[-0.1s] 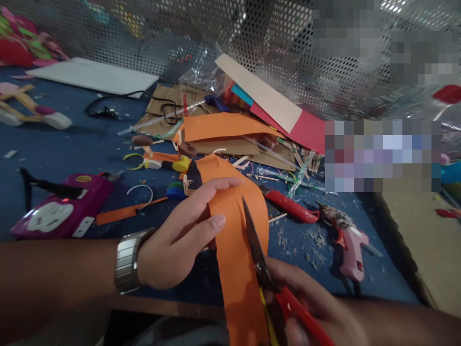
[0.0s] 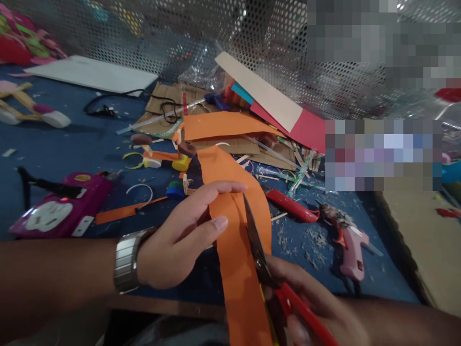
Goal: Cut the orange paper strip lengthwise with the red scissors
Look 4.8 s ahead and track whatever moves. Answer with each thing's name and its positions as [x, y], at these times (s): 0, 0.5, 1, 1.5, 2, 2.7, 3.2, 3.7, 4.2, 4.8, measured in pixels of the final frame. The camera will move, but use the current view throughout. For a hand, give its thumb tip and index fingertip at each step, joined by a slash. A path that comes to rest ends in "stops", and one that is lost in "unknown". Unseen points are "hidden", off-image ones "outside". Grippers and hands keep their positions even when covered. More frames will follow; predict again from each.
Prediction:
left hand: [229, 220]/[246, 190] [234, 240]/[252, 197] [245, 235]/[237, 163] [249, 230]/[240, 185] [248, 247]/[249, 198] [247, 232]/[246, 198] [245, 222]/[246, 201] stops
right hand: [289, 340]/[240, 287] [286, 322]/[233, 281] [280, 327]/[243, 275] [280, 326]/[240, 276] [284, 324]/[233, 273] [276, 309]/[238, 270] [282, 325]/[246, 282] [277, 316]/[246, 264] [274, 320]/[239, 278] [271, 320]/[234, 288]

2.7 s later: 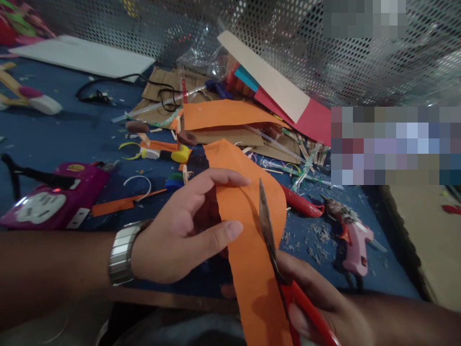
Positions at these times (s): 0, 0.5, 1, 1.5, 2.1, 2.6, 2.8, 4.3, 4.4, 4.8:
orange paper strip: [250, 229] [248, 228] [247, 229] [247, 227] [246, 227] [246, 226] [246, 226] [246, 222] [246, 222] [246, 218]
left hand: [252, 227]/[250, 191] [249, 217]/[250, 194] [251, 219]/[250, 191] [251, 218]/[251, 192] [252, 220]/[248, 191] [251, 219]/[247, 190] [252, 222]/[247, 191] [251, 217]/[248, 189] stops
right hand: [282, 308]/[240, 265] [288, 325]/[249, 278] [283, 316]/[250, 260] [279, 319]/[241, 273] [276, 319]/[236, 284] [277, 311]/[238, 286] [277, 315]/[239, 285] [271, 314]/[239, 286] [268, 313]/[237, 286] [272, 305]/[245, 279]

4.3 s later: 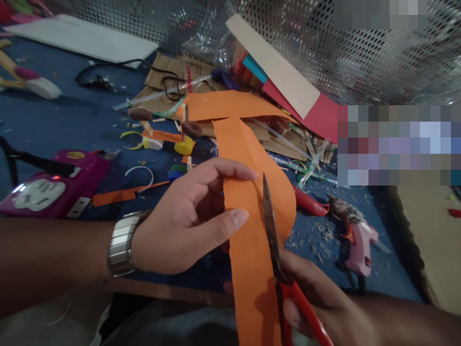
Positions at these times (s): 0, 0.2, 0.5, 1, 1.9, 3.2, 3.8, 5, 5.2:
orange paper strip: [253, 217] [253, 217] [253, 213] [253, 213] [252, 203] [249, 208] [250, 211] [232, 210] [231, 214]
red-handled scissors: [279, 275] [280, 275] [279, 275] [278, 276] [278, 277] [281, 280] [291, 275] [281, 259] [279, 255]
left hand: [258, 212]/[255, 183] [258, 211]/[256, 184] [258, 209]/[254, 182] [259, 208]/[254, 183] [256, 198]/[245, 163] [258, 187]/[239, 210] [261, 203]/[246, 228] [254, 199]/[264, 223] [255, 207]/[282, 227]
right hand: [277, 312]/[242, 282] [274, 311]/[240, 281] [277, 302]/[249, 275] unknown

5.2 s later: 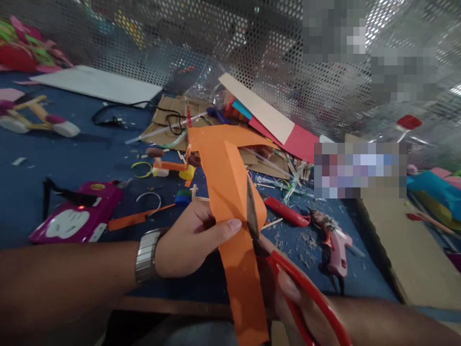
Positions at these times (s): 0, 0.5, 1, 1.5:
left hand: [250, 223]/[269, 236] [252, 225]/[278, 235] [254, 226]/[264, 236] [253, 225]/[264, 234]

